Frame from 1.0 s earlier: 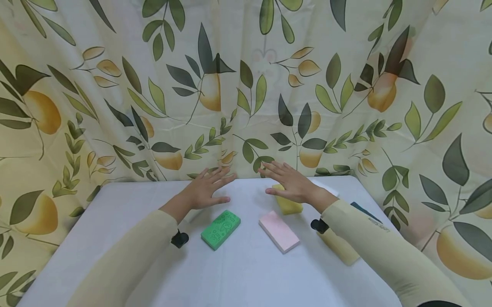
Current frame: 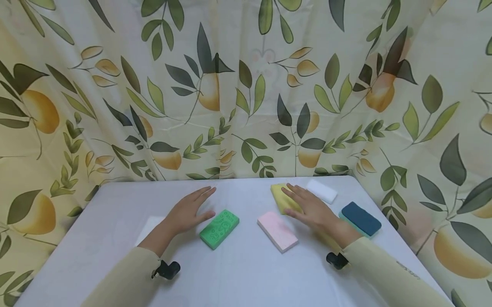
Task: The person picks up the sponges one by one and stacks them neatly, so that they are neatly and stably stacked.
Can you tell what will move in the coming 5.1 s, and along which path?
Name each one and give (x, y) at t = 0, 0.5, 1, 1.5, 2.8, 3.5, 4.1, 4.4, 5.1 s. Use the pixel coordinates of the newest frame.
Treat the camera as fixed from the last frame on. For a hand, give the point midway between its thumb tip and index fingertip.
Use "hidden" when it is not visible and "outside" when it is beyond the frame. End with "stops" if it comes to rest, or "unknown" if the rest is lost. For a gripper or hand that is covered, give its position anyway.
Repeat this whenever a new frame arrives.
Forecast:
green patterned sponge: (219, 229) (219, 229) (219, 229) (219, 229) (220, 228) (220, 227) (222, 228) (229, 232) (240, 242)
left hand: (224, 200) (224, 211) (225, 219) (226, 223) (227, 230) (226, 229) (228, 229) (233, 232) (245, 241)
right hand: (292, 199) (294, 207) (291, 219) (289, 224) (287, 233) stops

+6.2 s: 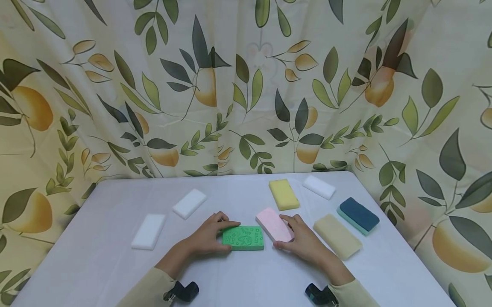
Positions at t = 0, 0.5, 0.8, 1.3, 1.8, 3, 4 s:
pink sponge: (275, 227) (275, 227) (275, 227) (275, 226) (276, 225) (273, 220) (259, 224)
right hand: (284, 229) (284, 229) (284, 229) (285, 228) (288, 228) (285, 222) (272, 225)

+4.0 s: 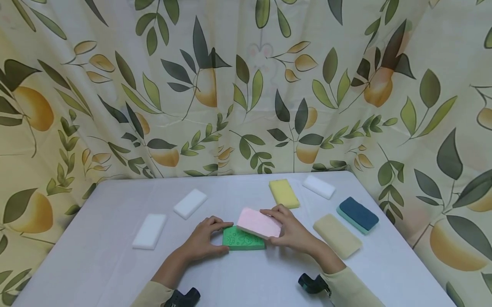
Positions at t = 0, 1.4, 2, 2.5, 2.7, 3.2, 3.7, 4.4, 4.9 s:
pink sponge: (259, 223) (246, 232) stops
right hand: (272, 225) (261, 231) (260, 232) (260, 232) (260, 232) (260, 232) (259, 232) (261, 231) (275, 208)

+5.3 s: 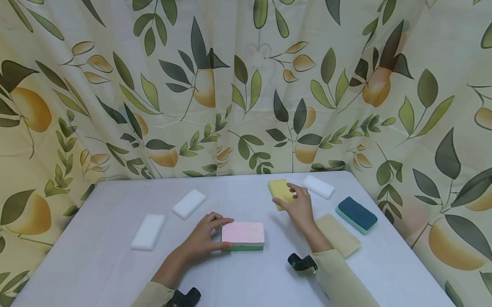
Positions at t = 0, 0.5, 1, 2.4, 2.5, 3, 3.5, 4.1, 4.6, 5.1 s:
yellow sponge: (282, 193) (282, 193) (281, 193) (281, 193) (280, 193) (279, 193) (273, 192) (268, 194) (270, 198) (267, 203)
right hand: (289, 191) (293, 193) (293, 197) (293, 198) (293, 198) (292, 197) (287, 196) (283, 198) (285, 201) (284, 205)

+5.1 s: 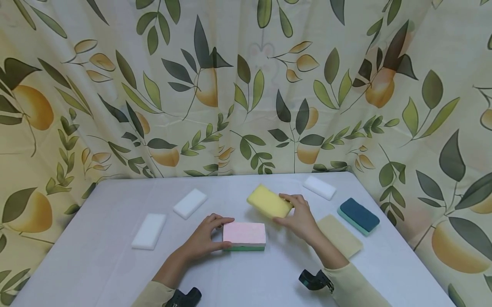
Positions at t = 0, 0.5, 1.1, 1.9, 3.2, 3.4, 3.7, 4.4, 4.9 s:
yellow sponge: (269, 204) (265, 209) (259, 217) (248, 227) (245, 230) stops
right hand: (286, 206) (281, 212) (276, 217) (265, 227) (262, 229) (262, 229) (262, 229) (262, 229) (267, 227)

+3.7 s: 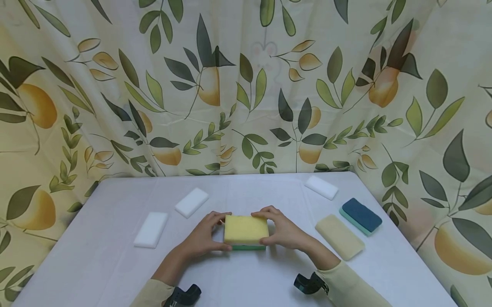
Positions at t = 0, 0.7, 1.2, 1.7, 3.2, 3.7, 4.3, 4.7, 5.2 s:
right hand: (264, 228) (263, 228) (269, 226) (299, 218) (354, 235) (353, 235) (352, 236) stops

